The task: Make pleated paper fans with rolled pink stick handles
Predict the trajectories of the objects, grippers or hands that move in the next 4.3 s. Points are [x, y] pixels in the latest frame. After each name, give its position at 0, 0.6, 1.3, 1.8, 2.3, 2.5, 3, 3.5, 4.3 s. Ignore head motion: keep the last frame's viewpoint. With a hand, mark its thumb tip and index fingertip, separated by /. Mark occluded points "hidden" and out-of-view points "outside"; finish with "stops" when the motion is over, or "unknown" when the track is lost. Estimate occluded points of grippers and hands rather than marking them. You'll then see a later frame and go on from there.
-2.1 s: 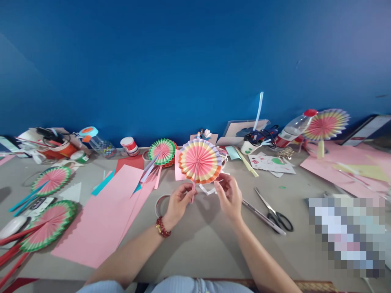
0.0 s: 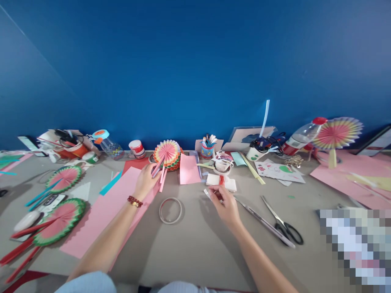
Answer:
thin white tape roll: [170, 211] [170, 211] [187, 210] [190, 211] [191, 209] [193, 208] [188, 197] [173, 187] [173, 187]
left hand: [161, 170]/[160, 165] [179, 229]/[183, 194] [197, 224]/[195, 197] [194, 216]/[198, 201] [200, 226]/[198, 197] [201, 224]/[198, 196] [190, 207]/[190, 189] [172, 190]/[173, 180] [123, 181]/[125, 176]
right hand: [211, 191]/[209, 191] [206, 195]/[205, 193] [194, 215]/[196, 216] [195, 216]/[197, 220] [200, 218]/[196, 216] [199, 220]/[200, 217] [204, 212]/[197, 203] [203, 212]/[198, 206] [202, 212]/[198, 207]

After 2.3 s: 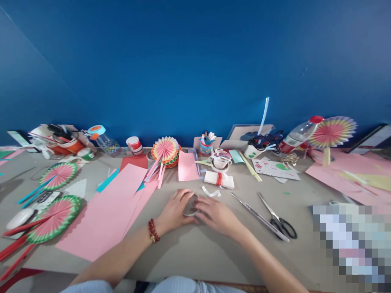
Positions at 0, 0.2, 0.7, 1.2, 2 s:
thin white tape roll: [189, 205] [191, 205] [187, 194] [172, 184] [171, 184]
large pink paper sheet: [105, 212] [105, 212] [105, 212] [105, 212] [100, 206]
left hand: [198, 222]/[196, 194] [199, 220]/[197, 192] [188, 203]/[189, 186] [170, 187]/[171, 177] [120, 178]/[122, 173]
right hand: [198, 214]/[194, 212] [197, 216]/[198, 213] [202, 208]/[195, 200] [201, 208]/[196, 202] [200, 208]/[196, 204]

